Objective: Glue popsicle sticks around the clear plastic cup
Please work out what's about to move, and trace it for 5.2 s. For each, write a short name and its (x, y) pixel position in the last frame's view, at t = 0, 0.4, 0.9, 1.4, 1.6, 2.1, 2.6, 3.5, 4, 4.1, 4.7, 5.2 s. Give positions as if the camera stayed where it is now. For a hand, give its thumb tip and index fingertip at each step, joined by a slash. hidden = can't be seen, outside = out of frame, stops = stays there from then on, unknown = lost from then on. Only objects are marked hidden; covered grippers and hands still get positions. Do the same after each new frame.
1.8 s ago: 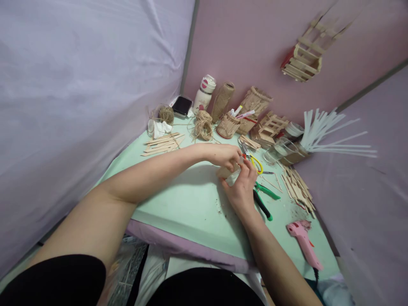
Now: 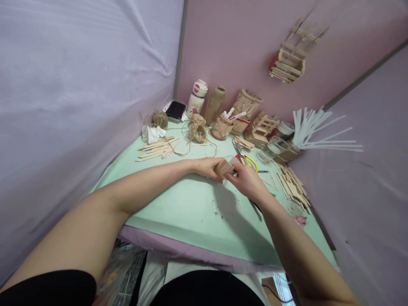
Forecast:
clear plastic cup with glued sticks: (227, 168) (226, 169) (227, 169) (229, 169) (230, 168) (231, 168) (235, 170) (229, 170) (231, 167) stops
right hand: (227, 174)/(227, 178) (228, 171)/(230, 180) (227, 165)/(228, 176) (243, 164)/(243, 152) (242, 168)/(246, 152) (235, 176)/(232, 164) (236, 175)/(234, 162) (240, 175)/(241, 160) (241, 176)/(243, 160) (247, 176)/(249, 160) (300, 188)/(303, 188) (283, 176)/(285, 172)

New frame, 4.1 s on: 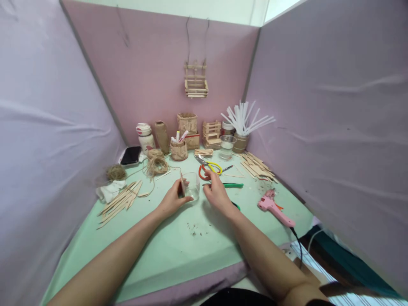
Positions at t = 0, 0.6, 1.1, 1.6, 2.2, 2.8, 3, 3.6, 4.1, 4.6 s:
wooden popsicle stick: hidden hidden hidden hidden hidden (256, 162) (240, 181) (203, 213) (196, 213) (199, 212)
left hand: (194, 197)/(188, 180) (194, 196)/(187, 181) (194, 196)/(187, 181) (194, 196)/(187, 181) (194, 196)/(188, 182) (177, 182)/(169, 168) (179, 187)/(178, 180) (199, 209)/(200, 203) (200, 209)/(194, 210) (195, 201)/(194, 199)
right hand: (208, 185)/(204, 171) (260, 168)/(263, 167) (245, 165)/(245, 161) unknown

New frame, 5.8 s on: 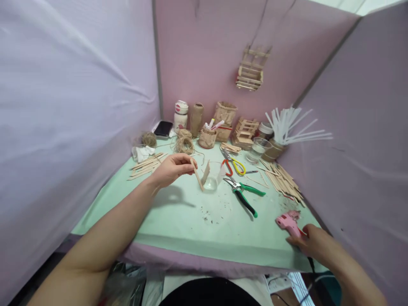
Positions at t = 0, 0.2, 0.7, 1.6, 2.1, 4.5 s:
pink hot glue gun: (293, 228) (291, 227) (273, 221) (231, 206) stops
wooden popsicle stick: (197, 175) (196, 177) (195, 184) (200, 189) (200, 189) (199, 183)
left hand: (196, 167)/(194, 166) (196, 169)/(195, 168) (196, 176)/(196, 173) (199, 184)/(200, 180) (199, 185)/(200, 181) (197, 176)/(196, 173)

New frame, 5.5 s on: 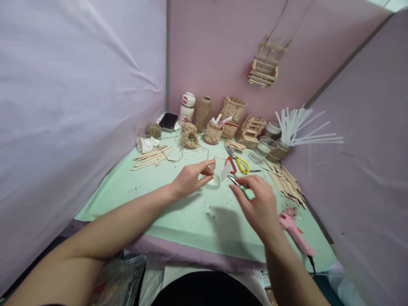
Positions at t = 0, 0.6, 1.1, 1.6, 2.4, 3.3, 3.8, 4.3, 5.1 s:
wooden popsicle stick: (212, 170) (214, 178) (218, 179) (216, 177) (216, 175) (215, 174) (214, 176) stops
left hand: (212, 177)/(216, 162) (205, 166)/(224, 158) unknown
right hand: (232, 184)/(236, 183) (221, 172)/(223, 177) (226, 174)/(227, 178) (223, 173)/(224, 175) (224, 170)/(223, 172) (221, 168)/(222, 171) (217, 174)/(223, 166) (213, 182)/(217, 188) (213, 182)/(216, 189)

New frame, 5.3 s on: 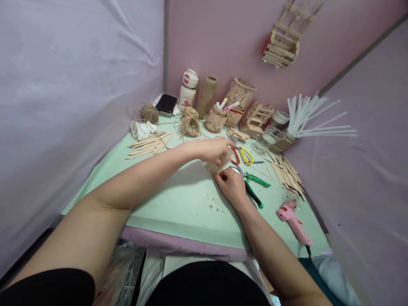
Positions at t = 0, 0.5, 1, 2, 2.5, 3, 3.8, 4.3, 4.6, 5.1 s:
clear plastic cup with glued sticks: (217, 167) (217, 166) (218, 166) (224, 165) (243, 148) (241, 149) (233, 155) (221, 166) stops
left hand: (218, 165)/(221, 164) (219, 164)/(219, 165) (220, 167)/(219, 165) (222, 163)/(222, 164) (233, 154)/(239, 137) (241, 159)/(242, 148) (229, 163)/(228, 136) (221, 179)/(221, 158) (219, 179)/(218, 156) (222, 180)/(219, 152)
right hand: (216, 173)/(219, 181) (218, 171)/(221, 179) (222, 166)/(227, 176) (234, 165)/(226, 152) (248, 158)/(240, 150) (247, 159)/(238, 151) (227, 168)/(234, 150) (216, 184)/(224, 156) (253, 181)/(257, 161) (282, 164)/(284, 161)

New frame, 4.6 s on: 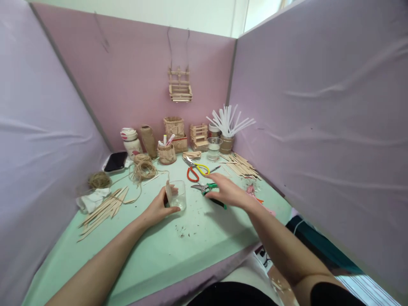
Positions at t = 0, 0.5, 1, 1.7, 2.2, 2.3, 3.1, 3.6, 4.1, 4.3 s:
pink hot glue gun: (258, 201) (258, 201) (258, 201) (258, 201) (258, 201) (258, 201) (256, 205) (253, 200) (206, 215) (201, 219)
wooden popsicle stick: hidden hidden (234, 157) (199, 222) (187, 220) (185, 221) (163, 221) (163, 224) (164, 217) (163, 217)
left hand: (180, 208)/(175, 187) (181, 208)/(174, 183) (178, 207)/(171, 181) (195, 238)/(196, 222) (190, 224)/(192, 221) (187, 223)/(189, 222) (166, 217)/(166, 213) (160, 215)/(160, 209) (157, 210)/(158, 207) (157, 212)/(158, 209)
right hand: (205, 195)/(202, 176) (232, 163)/(234, 160) (232, 162)/(234, 159) (204, 222)/(203, 224) (187, 221)/(185, 223) (185, 219)/(184, 222) (254, 208)/(260, 204) (252, 205)/(260, 207) (204, 223)/(198, 227) (198, 229)/(184, 219)

